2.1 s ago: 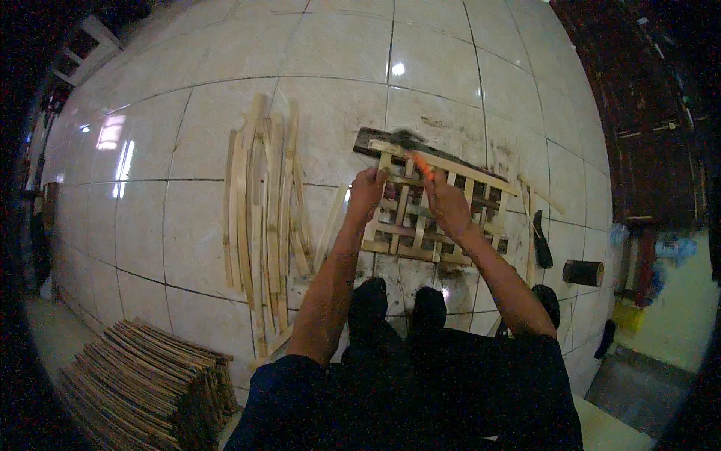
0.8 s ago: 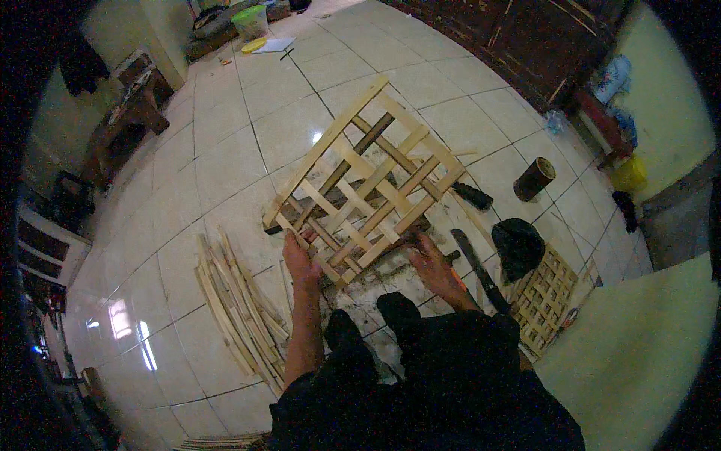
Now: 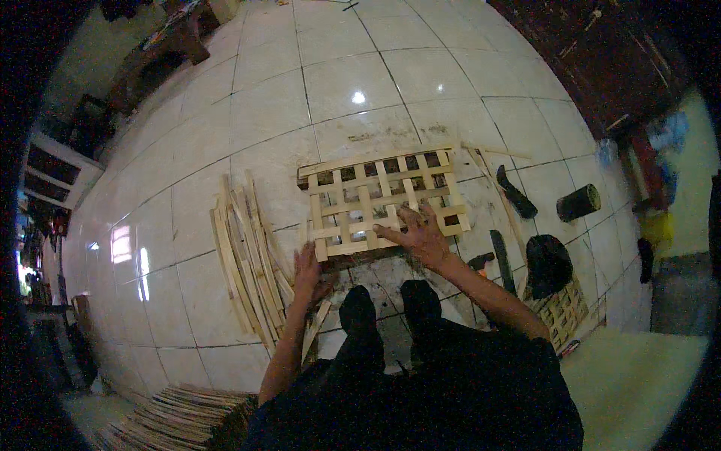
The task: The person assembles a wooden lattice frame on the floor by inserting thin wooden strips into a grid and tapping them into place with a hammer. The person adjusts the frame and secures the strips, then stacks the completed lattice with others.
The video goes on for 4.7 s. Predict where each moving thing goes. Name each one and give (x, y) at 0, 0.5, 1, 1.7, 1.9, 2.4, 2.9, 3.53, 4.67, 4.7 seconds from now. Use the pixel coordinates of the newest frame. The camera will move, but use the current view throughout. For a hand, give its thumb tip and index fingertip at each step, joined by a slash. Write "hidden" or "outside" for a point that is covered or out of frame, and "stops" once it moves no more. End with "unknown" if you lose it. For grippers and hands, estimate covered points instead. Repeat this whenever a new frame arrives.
left hand: (331, 268)/(319, 245) (322, 256)/(322, 246) (325, 254)/(318, 251) (333, 256)/(322, 247) (331, 256)/(318, 246) (333, 260)/(319, 249) (335, 254)/(320, 240) (266, 270)/(259, 262) (239, 280)/(240, 279) (240, 280)/(242, 280)
right hand: (408, 232)/(380, 227) (391, 240)/(372, 227) (405, 247)/(402, 220) (457, 207)/(462, 198) (460, 218)/(463, 213) (454, 222)/(459, 216) (453, 219)/(459, 215) (467, 214)/(469, 208) (477, 218)/(479, 211) (477, 218)/(479, 211)

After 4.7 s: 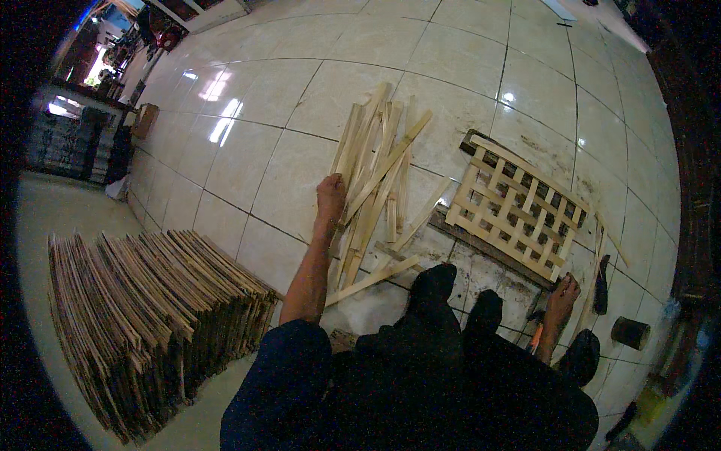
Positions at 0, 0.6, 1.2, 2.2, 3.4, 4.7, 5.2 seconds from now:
pale flat bamboo strip: (353, 169) (352, 176) (446, 187) (482, 250) (497, 244) stops
left hand: (342, 180)/(343, 181) (349, 184)/(342, 181) (417, 196)/(430, 181) (451, 182)/(449, 180) (452, 183)/(452, 183) (458, 191)/(454, 187) (453, 183)/(452, 180)
right hand: (567, 280)/(570, 275) (566, 277)/(568, 273) (555, 259)/(558, 251) (549, 286)/(549, 284) (555, 279)/(557, 277) (555, 265)/(555, 267) (555, 260)/(554, 264)

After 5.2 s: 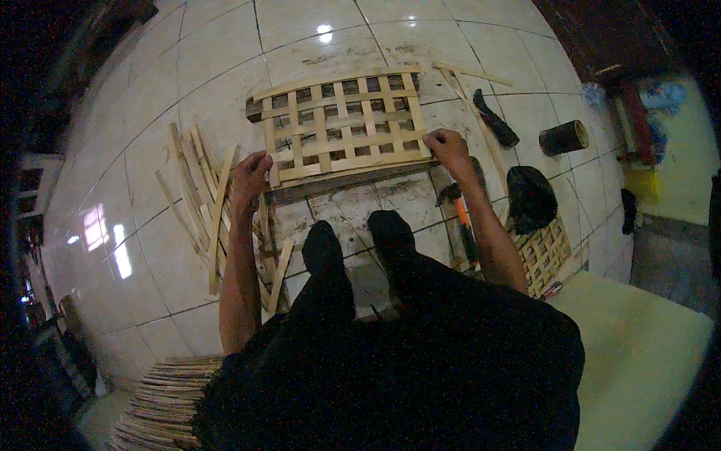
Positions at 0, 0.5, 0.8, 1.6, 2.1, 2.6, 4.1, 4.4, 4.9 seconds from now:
left hand: (269, 158)/(271, 155) (276, 158)/(275, 155) (275, 162)/(274, 160) (272, 166)/(273, 164) (275, 166)/(275, 165) (274, 162)/(276, 164) (271, 182)/(265, 174) (289, 161)/(294, 163) (291, 157)/(302, 163)
right hand: (425, 137)/(431, 140) (428, 140)/(430, 142) (427, 139)/(434, 142) (440, 165)/(442, 149) (441, 158)/(443, 145) (443, 160)/(444, 147) (291, 209)/(287, 185) (308, 190)/(308, 169) (304, 189)/(302, 170)

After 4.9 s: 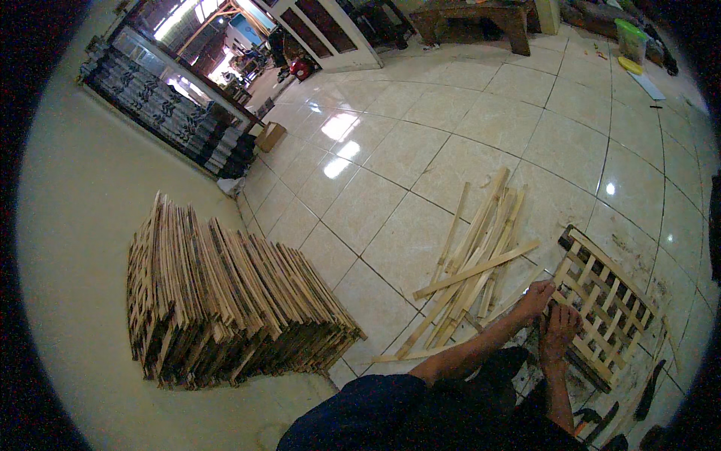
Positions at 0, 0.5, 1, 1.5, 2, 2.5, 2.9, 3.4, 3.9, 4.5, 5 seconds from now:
left hand: (554, 285)/(553, 295) (556, 285)/(555, 291) (546, 290)/(547, 289) (551, 274)/(552, 280) (552, 278)/(548, 275) (548, 282)/(545, 281) (549, 281)/(546, 282) (542, 286)/(538, 280) (537, 294)/(537, 286) stops
right hand: (544, 315)/(556, 303) (546, 316)/(557, 308) (539, 315)/(549, 306) (629, 343)/(634, 346) (636, 335)/(639, 335) (633, 339)/(636, 339) (633, 340)/(636, 341) (629, 363)/(631, 364) (617, 381)/(621, 378) stops

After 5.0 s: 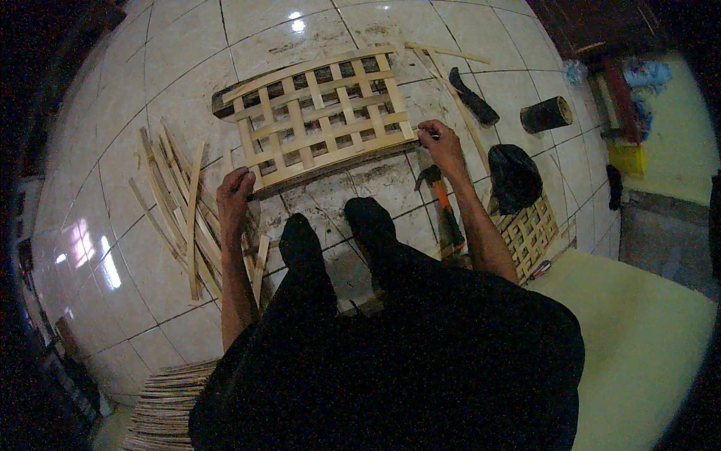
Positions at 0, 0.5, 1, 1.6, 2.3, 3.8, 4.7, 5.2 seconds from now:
yellowish flat bamboo strip: (193, 218) (193, 218) (193, 218) (193, 218) (193, 218) (212, 188) (336, 159) (336, 159)
left hand: (251, 176)/(247, 170) (240, 172)/(243, 169) (256, 177)/(247, 170) (262, 178)/(251, 169) (264, 178)/(254, 171) (223, 182)/(222, 168) (302, 175)/(307, 156) (305, 179)/(308, 159)
right hand: (423, 133)/(424, 128) (426, 134)/(427, 128) (427, 131)/(426, 128) (409, 133)/(417, 127) (411, 131)/(416, 129) (414, 107)/(415, 105) (423, 139)/(422, 140) (422, 139)/(424, 136)

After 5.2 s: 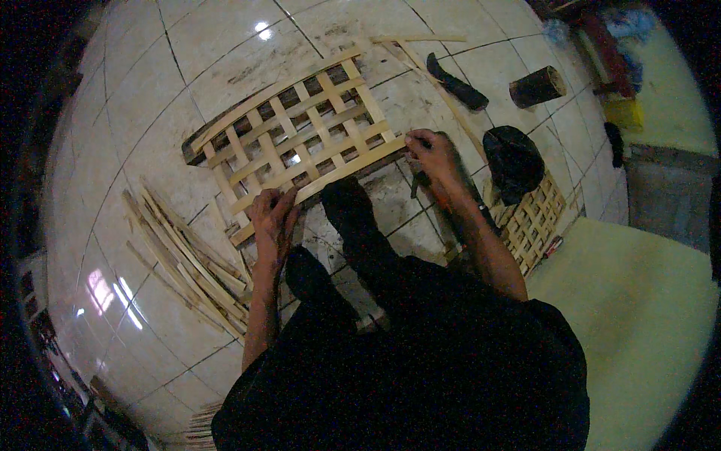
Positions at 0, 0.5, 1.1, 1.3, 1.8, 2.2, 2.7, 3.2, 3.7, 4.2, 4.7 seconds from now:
yellowish flat bamboo strip: (322, 184) (315, 188) (320, 188) (319, 183) (322, 183) (315, 189) (316, 188) (309, 192) (318, 186) stops
left hand: (295, 210)/(293, 190) (302, 208)/(301, 187) (298, 211)/(295, 190) (297, 208)/(294, 187) (290, 212)/(285, 189) (359, 177)/(358, 154) (381, 162)/(382, 145) (386, 159)/(384, 142) (421, 205)/(433, 178) (409, 214)/(410, 197) (379, 155)/(376, 149)
right hand: (410, 140)/(412, 135) (416, 136)/(416, 134) (414, 144)/(414, 142) (411, 140)/(411, 137) (424, 140)/(424, 139) (515, 165)/(518, 164) (515, 159)/(517, 158) (521, 157)/(524, 156) (438, 188)/(441, 175) (410, 195)/(420, 180) (439, 219)/(447, 204)

